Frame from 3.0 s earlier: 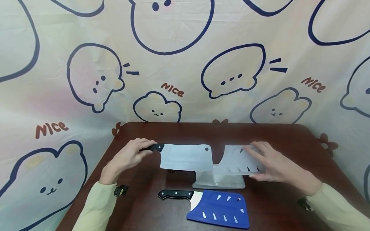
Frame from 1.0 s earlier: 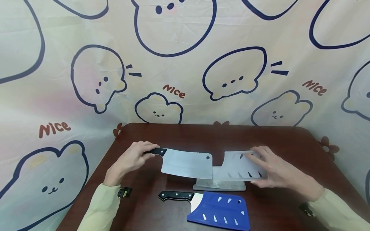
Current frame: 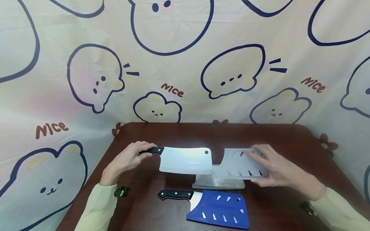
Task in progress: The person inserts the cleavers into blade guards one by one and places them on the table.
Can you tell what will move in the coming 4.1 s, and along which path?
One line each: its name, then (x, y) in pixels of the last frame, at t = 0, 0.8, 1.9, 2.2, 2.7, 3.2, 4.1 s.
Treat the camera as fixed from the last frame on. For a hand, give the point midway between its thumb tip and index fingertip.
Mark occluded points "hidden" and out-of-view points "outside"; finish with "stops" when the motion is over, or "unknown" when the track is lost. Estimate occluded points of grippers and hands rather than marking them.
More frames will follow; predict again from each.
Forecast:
steel cleaver with black handle: (179, 159) (180, 161) (194, 164) (201, 165) (211, 164) (213, 163) (213, 157)
translucent white blade guard: (242, 164) (241, 164) (231, 167) (228, 167) (224, 166) (222, 165) (220, 159)
left hand: (150, 151) (151, 153) (166, 155) (173, 155) (182, 155) (185, 154) (187, 149)
right hand: (244, 167) (244, 168) (232, 169) (231, 170) (228, 169) (225, 167) (223, 164)

